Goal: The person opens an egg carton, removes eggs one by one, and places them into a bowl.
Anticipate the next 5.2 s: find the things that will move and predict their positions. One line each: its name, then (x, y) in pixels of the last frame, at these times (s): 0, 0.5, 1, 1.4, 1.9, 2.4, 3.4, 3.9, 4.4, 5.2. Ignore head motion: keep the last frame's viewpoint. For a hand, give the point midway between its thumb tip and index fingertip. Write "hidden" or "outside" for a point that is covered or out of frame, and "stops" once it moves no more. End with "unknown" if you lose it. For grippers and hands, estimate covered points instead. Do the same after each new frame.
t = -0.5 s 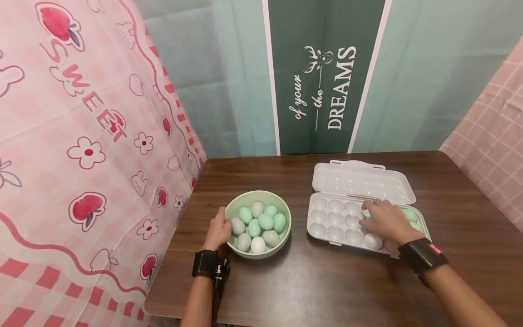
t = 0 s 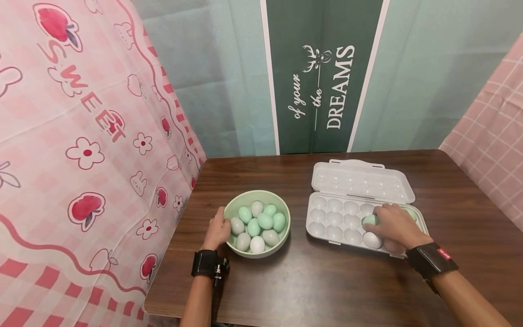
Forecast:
mint green egg: (370, 221) (370, 215) (372, 207) (361, 206) (306, 201) (272, 219) (276, 224) stops
right hand: (377, 224) (378, 221) (375, 213) (363, 210) (308, 207) (277, 223) (274, 229) (306, 211) (351, 227) (372, 235)

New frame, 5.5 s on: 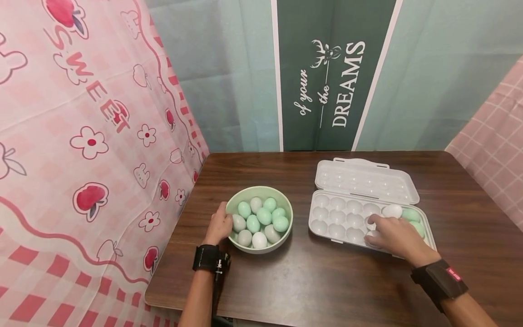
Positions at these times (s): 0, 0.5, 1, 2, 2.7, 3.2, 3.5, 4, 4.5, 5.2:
white egg: (373, 236) (373, 232) (366, 228) hidden (252, 225) (258, 230) (262, 233) (268, 238) stops
right hand: (377, 232) (376, 229) (371, 229) (285, 217) (257, 239) (258, 240) (257, 237) (294, 209) (350, 199) (393, 210)

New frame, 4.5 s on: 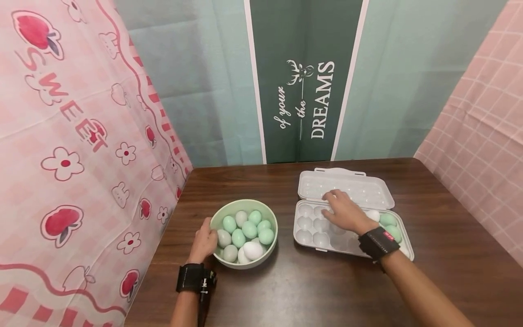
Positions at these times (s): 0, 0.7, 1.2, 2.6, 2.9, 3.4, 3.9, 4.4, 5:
white egg: (372, 215) (365, 212) (368, 216) (313, 196) (267, 207) (259, 213) (252, 218) (257, 215) (257, 215)
right hand: (330, 206) (370, 214) (375, 219) (314, 202) (269, 211) (256, 224) (256, 220) (292, 208) (363, 223)

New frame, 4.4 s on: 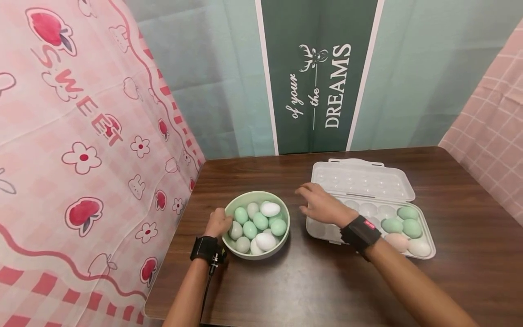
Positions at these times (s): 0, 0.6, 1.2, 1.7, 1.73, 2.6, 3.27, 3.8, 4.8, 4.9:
mint green egg: (391, 225) (391, 225) (386, 224) (384, 223) (384, 223) (376, 203) (291, 202) (259, 222) (260, 226) (260, 226)
right hand: (305, 201) (380, 217) (398, 229) (399, 227) (399, 227) (379, 206) (294, 207) (262, 227) (305, 207) (318, 204)

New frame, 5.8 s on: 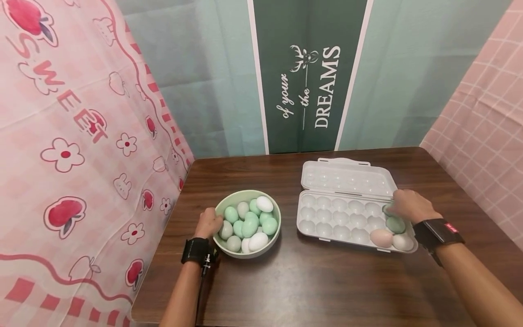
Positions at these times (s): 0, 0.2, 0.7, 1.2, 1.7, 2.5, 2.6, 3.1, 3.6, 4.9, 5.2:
mint green egg: (389, 210) (389, 209) (388, 206) (386, 204) (384, 205) (325, 197) (313, 198) (262, 209) (252, 216) (258, 215) (258, 215)
right hand: (401, 211) (401, 213) (397, 212) (397, 211) (390, 209) (327, 201) (314, 202) (266, 213) (256, 217) (305, 210) (343, 210)

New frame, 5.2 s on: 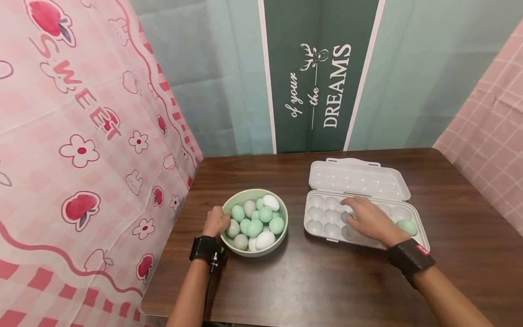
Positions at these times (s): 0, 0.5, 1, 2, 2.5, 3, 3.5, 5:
pinkish-brown egg: (390, 239) (388, 239) (387, 239) (336, 214) (269, 221) stops
right hand: (352, 211) (384, 232) (393, 239) (338, 219) (272, 226) (264, 224) (297, 218) (408, 226)

